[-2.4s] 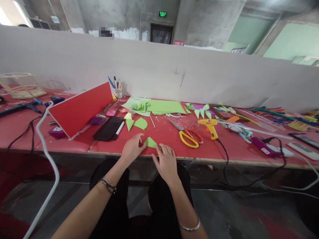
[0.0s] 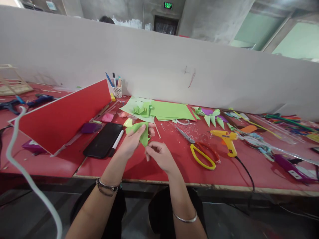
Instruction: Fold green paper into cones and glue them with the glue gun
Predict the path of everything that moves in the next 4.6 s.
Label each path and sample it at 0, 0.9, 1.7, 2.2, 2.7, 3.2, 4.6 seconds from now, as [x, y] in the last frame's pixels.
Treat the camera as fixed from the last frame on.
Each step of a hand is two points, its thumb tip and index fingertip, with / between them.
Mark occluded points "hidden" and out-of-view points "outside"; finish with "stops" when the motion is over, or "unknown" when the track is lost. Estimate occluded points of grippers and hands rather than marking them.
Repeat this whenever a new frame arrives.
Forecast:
green paper cone: [142, 131] [158, 128] [167, 137] [165, 137] [168, 137] [169, 135] [166, 138]
left hand: [146, 124]/[153, 125] [159, 135]/[157, 140] [162, 140]/[158, 145] [159, 137]/[156, 143] [158, 135]/[158, 142] [158, 138]/[155, 144] [160, 143]/[150, 153]
right hand: [146, 147]/[147, 156] [159, 140]/[154, 149] [167, 139]/[167, 139] [172, 136]/[169, 145] [168, 137]/[167, 140] [174, 135]/[171, 140] [172, 138]/[172, 147]

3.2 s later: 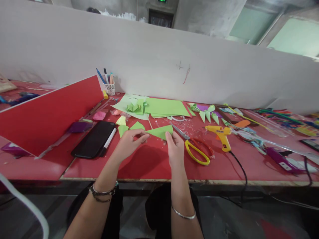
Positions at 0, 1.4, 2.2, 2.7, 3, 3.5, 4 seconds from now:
green paper cone: [161, 132] [158, 136] [163, 140] [155, 138] [151, 134] [145, 127] [135, 121]
scissors with yellow and red handles: [192, 145] [192, 145] [192, 145] [192, 145] [192, 142] [183, 139] [171, 141]
left hand: [150, 136]/[147, 142] [152, 141]/[142, 152] [155, 143]/[149, 160] [152, 142]/[143, 151] [149, 138]/[138, 146] [140, 130]/[132, 141] [130, 125]/[129, 134]
right hand: [167, 132]/[164, 138] [164, 135]/[165, 145] [170, 134]/[167, 147] [183, 137]/[179, 138] [193, 148]/[196, 142] [182, 143]/[187, 139] [166, 144]/[158, 144]

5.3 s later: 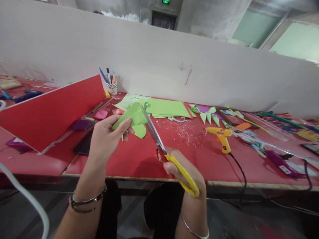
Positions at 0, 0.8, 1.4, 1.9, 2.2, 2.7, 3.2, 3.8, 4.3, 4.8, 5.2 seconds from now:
green paper cone: [133, 116] [134, 115] [135, 115] [138, 117] [139, 118] [138, 118] [142, 120] [159, 132] [168, 144] [167, 155] [168, 153]
scissors with yellow and red handles: [165, 153] [166, 152] [167, 150] [167, 150] [169, 150] [169, 151] [179, 150] [192, 150] stops
left hand: [129, 120]/[130, 129] [130, 120]/[129, 131] [132, 120]/[128, 133] [135, 121]/[130, 134] [136, 122]/[129, 134] [135, 123]/[129, 134] [137, 124]/[133, 135] [152, 139]/[154, 136] [163, 157]/[161, 158] [162, 153]/[155, 155] [163, 154]/[153, 157]
right hand: [164, 164]/[163, 164] [162, 160]/[166, 166] [165, 157]/[167, 164] [168, 158]/[166, 164] [166, 154]/[163, 163] [164, 152]/[168, 165] unknown

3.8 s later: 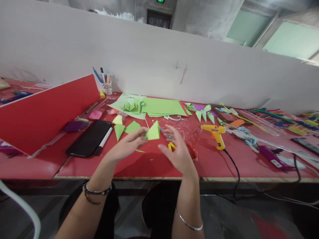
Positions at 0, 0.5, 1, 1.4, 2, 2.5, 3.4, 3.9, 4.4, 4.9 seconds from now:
green paper cone: [154, 131] [162, 142] [160, 154] [161, 152] [163, 142] [161, 139] [154, 136] [152, 136] [158, 132] [157, 133]
left hand: [146, 138]/[149, 136] [157, 156]/[156, 157] [156, 152]/[149, 154] [157, 153]/[147, 156] [156, 154]/[153, 160] [156, 150]/[153, 161] [155, 146]/[148, 153] [154, 141]/[150, 146] [152, 141]/[146, 150] [147, 142]/[144, 153]
right hand: [161, 145]/[167, 127] [152, 153]/[153, 142] [150, 160]/[147, 147] [151, 158]/[148, 150] [153, 152]/[152, 145] [158, 141]/[157, 139] [157, 138]/[157, 133] [155, 140]/[151, 140] [162, 133]/[161, 139] [161, 134]/[161, 139]

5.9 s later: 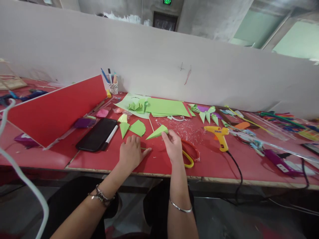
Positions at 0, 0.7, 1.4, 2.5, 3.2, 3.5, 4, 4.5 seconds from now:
green paper cone: [158, 132] [160, 132] [159, 132] [160, 133] [169, 128] [167, 128] [163, 128] [141, 144]
thin green paper sliver: [144, 148] [144, 148] [144, 148] hidden hidden [131, 105] hidden hidden
left hand: [150, 148]/[139, 143] [144, 148]/[144, 144] [146, 147]/[136, 143] [154, 142]/[150, 144] [142, 126]/[143, 127] [135, 108]/[134, 109] [144, 107]/[141, 103] [142, 149]/[142, 145]
right hand: [163, 133]/[164, 138] [164, 132]/[165, 139] [164, 133]/[164, 138] [165, 133]/[165, 138] [175, 129]/[171, 131] [173, 129]/[169, 132] [169, 130]/[167, 134] [147, 141]/[145, 144]

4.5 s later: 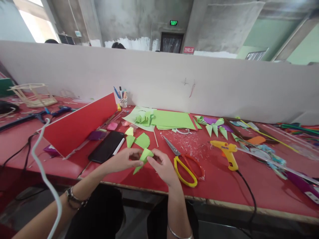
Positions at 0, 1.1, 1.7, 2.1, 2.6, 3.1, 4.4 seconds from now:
green paper cone: [144, 159] [137, 153] [129, 147] [128, 144] [124, 144] stops
flat green paper piece: [143, 140] [143, 140] [143, 140] [141, 142] [141, 142] [139, 142] [150, 134]
left hand: [145, 164]/[146, 159] [134, 165]/[130, 174] [126, 160]/[123, 167] [127, 158]/[124, 165] [127, 155]/[123, 164] [126, 155]/[122, 159] [125, 158]/[123, 160]
right hand: [148, 157]/[147, 160] [141, 149]/[143, 154] [139, 144]/[145, 133] [137, 148]/[143, 137] [140, 148]/[142, 139] [138, 148]/[143, 136] [152, 134]/[154, 137]

